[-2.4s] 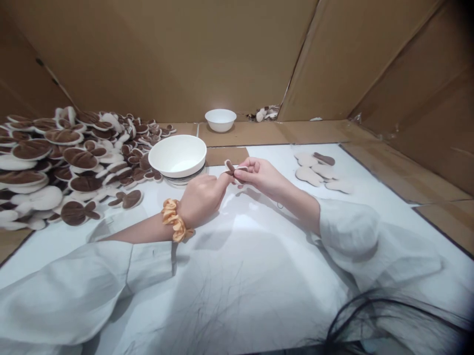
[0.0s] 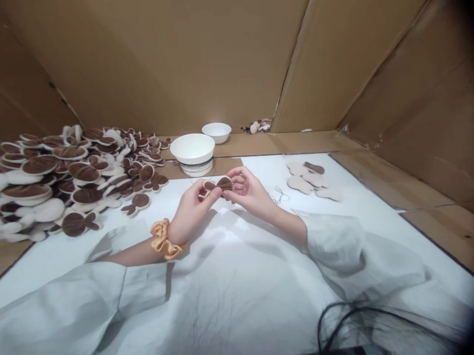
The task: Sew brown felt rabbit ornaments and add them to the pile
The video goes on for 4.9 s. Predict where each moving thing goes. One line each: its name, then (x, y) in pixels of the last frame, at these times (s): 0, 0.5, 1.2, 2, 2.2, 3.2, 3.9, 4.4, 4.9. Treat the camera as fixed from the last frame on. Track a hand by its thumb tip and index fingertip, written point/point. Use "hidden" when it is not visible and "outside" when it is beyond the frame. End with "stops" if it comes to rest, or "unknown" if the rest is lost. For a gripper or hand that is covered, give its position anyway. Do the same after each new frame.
brown and white felt rabbit ornament: (220, 185) (219, 194) (223, 194) (223, 202) (224, 206) (218, 191) stops
left hand: (219, 188)/(216, 191) (224, 193)/(221, 199) (222, 191)/(223, 197) (219, 196)/(219, 202) (222, 199)/(221, 204) (220, 194)/(218, 183) (222, 195)/(220, 193) (222, 197)/(214, 179) (219, 194)/(206, 184)
right hand: (223, 194)/(230, 180) (222, 185)/(226, 195) (227, 184)/(223, 196) (225, 195)/(230, 204) (227, 204)/(231, 207) (225, 194)/(224, 190) (224, 198)/(229, 195) (225, 194)/(235, 193) (223, 194)/(234, 196)

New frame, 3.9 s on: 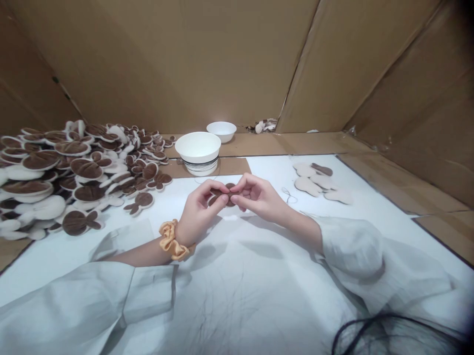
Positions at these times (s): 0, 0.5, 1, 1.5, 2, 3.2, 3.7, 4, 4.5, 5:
left hand: (230, 196)/(227, 193) (230, 197)/(221, 178) (226, 194)/(213, 183) (224, 191)/(215, 182) (219, 190)/(220, 175) (225, 193)/(216, 187) (226, 194)/(222, 189) (228, 196)/(226, 191) (229, 197)/(227, 195) (228, 201)/(221, 190)

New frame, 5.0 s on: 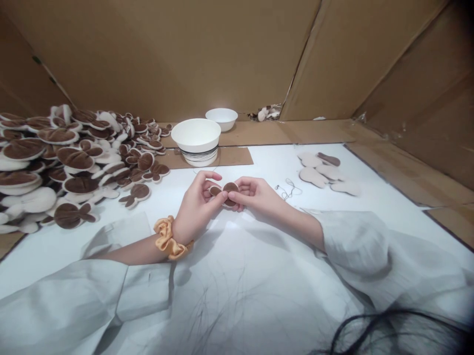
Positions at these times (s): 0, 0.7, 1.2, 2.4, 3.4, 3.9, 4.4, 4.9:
brown and white felt rabbit ornament: (227, 193) (231, 191) (231, 190) (227, 186) (232, 201) (232, 196) (228, 189) (222, 185)
left hand: (229, 193)/(221, 181) (228, 190)/(224, 195) (228, 190)/(227, 191) (224, 184)/(222, 185) (232, 201)/(226, 208) (231, 195)/(222, 203) (228, 189)/(220, 198) (223, 185)/(217, 197)
right hand: (227, 195)/(231, 194) (227, 193)/(232, 195) (229, 193)/(233, 190) (230, 187)/(230, 189) (229, 191)/(234, 202) (233, 177)/(238, 192) (236, 187)/(236, 185) (230, 196)/(235, 175)

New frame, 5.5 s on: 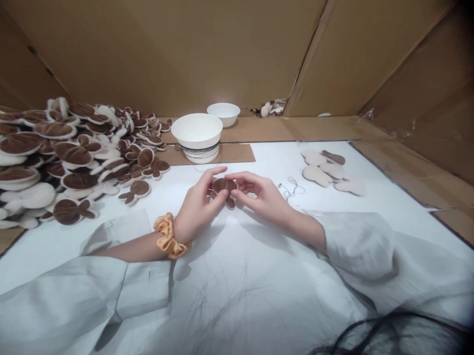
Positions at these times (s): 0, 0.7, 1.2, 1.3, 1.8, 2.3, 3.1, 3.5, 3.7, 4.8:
brown and white felt rabbit ornament: (225, 189) (226, 190) (223, 193) (223, 194) (225, 196) (227, 197) (230, 184) (232, 183) (234, 185) (225, 192)
left hand: (227, 191)/(226, 171) (226, 191)/(225, 180) (231, 197)/(226, 180) (230, 197)/(225, 180) (225, 195)/(222, 178) (228, 194)/(223, 176) (216, 184)/(218, 165) (228, 190)/(228, 182) (228, 189)/(227, 182) (226, 190)/(222, 177)
right hand: (234, 192)/(227, 180) (230, 197)/(230, 182) (229, 193)/(231, 192) (230, 191)/(232, 194) (232, 192)/(231, 200) (230, 190)/(232, 198) (238, 191)/(234, 184) (239, 187)/(235, 180) (236, 190)/(234, 181) (229, 196)/(237, 190)

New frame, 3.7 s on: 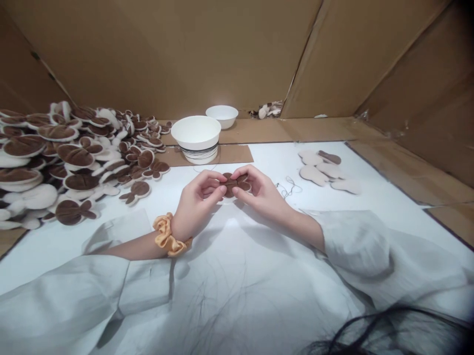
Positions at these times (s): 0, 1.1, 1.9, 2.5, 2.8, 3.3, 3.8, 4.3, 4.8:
brown and white felt rabbit ornament: (233, 184) (224, 191) (231, 184) (233, 185) (233, 188) (232, 188) (237, 197) stops
left hand: (227, 188)/(226, 182) (225, 190)/(221, 177) (227, 191)/(226, 181) (228, 187)/(225, 183) (231, 192)/(226, 188) (230, 194)/(226, 188) (232, 200)/(231, 200) (234, 205)/(231, 205) (233, 204)/(230, 203)
right hand: (234, 189)/(233, 181) (228, 195)/(235, 189) (242, 188)/(234, 181) (235, 187)/(237, 184) (236, 190)/(242, 187) (233, 191)/(235, 188) (233, 179)/(237, 196) (233, 182)/(240, 207) (234, 182)/(238, 205)

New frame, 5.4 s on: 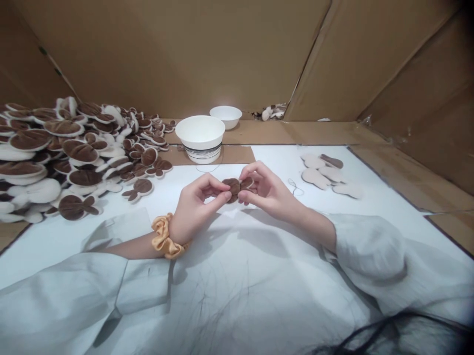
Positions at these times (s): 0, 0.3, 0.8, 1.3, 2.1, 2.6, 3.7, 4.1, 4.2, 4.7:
brown and white felt rabbit ornament: (236, 188) (238, 184) (237, 194) (234, 201) (232, 187) (231, 193) (204, 167) (194, 175) (195, 176) (198, 179)
left hand: (232, 193)/(226, 192) (228, 186)/(220, 176) (231, 191)/(231, 190) (233, 189)/(230, 199) (233, 191)/(229, 181) (227, 185)/(226, 183) (190, 177)/(188, 157) (189, 181)/(191, 174) (191, 182)/(192, 176) (193, 184)/(192, 182)
right hand: (242, 190)/(243, 181) (242, 186)/(246, 176) (238, 191)/(236, 181) (237, 196)/(243, 192) (239, 184)/(236, 183) (237, 187)/(235, 190) (206, 172)/(206, 170) (194, 182)/(196, 180) (196, 182)/(199, 179) (208, 178)/(214, 180)

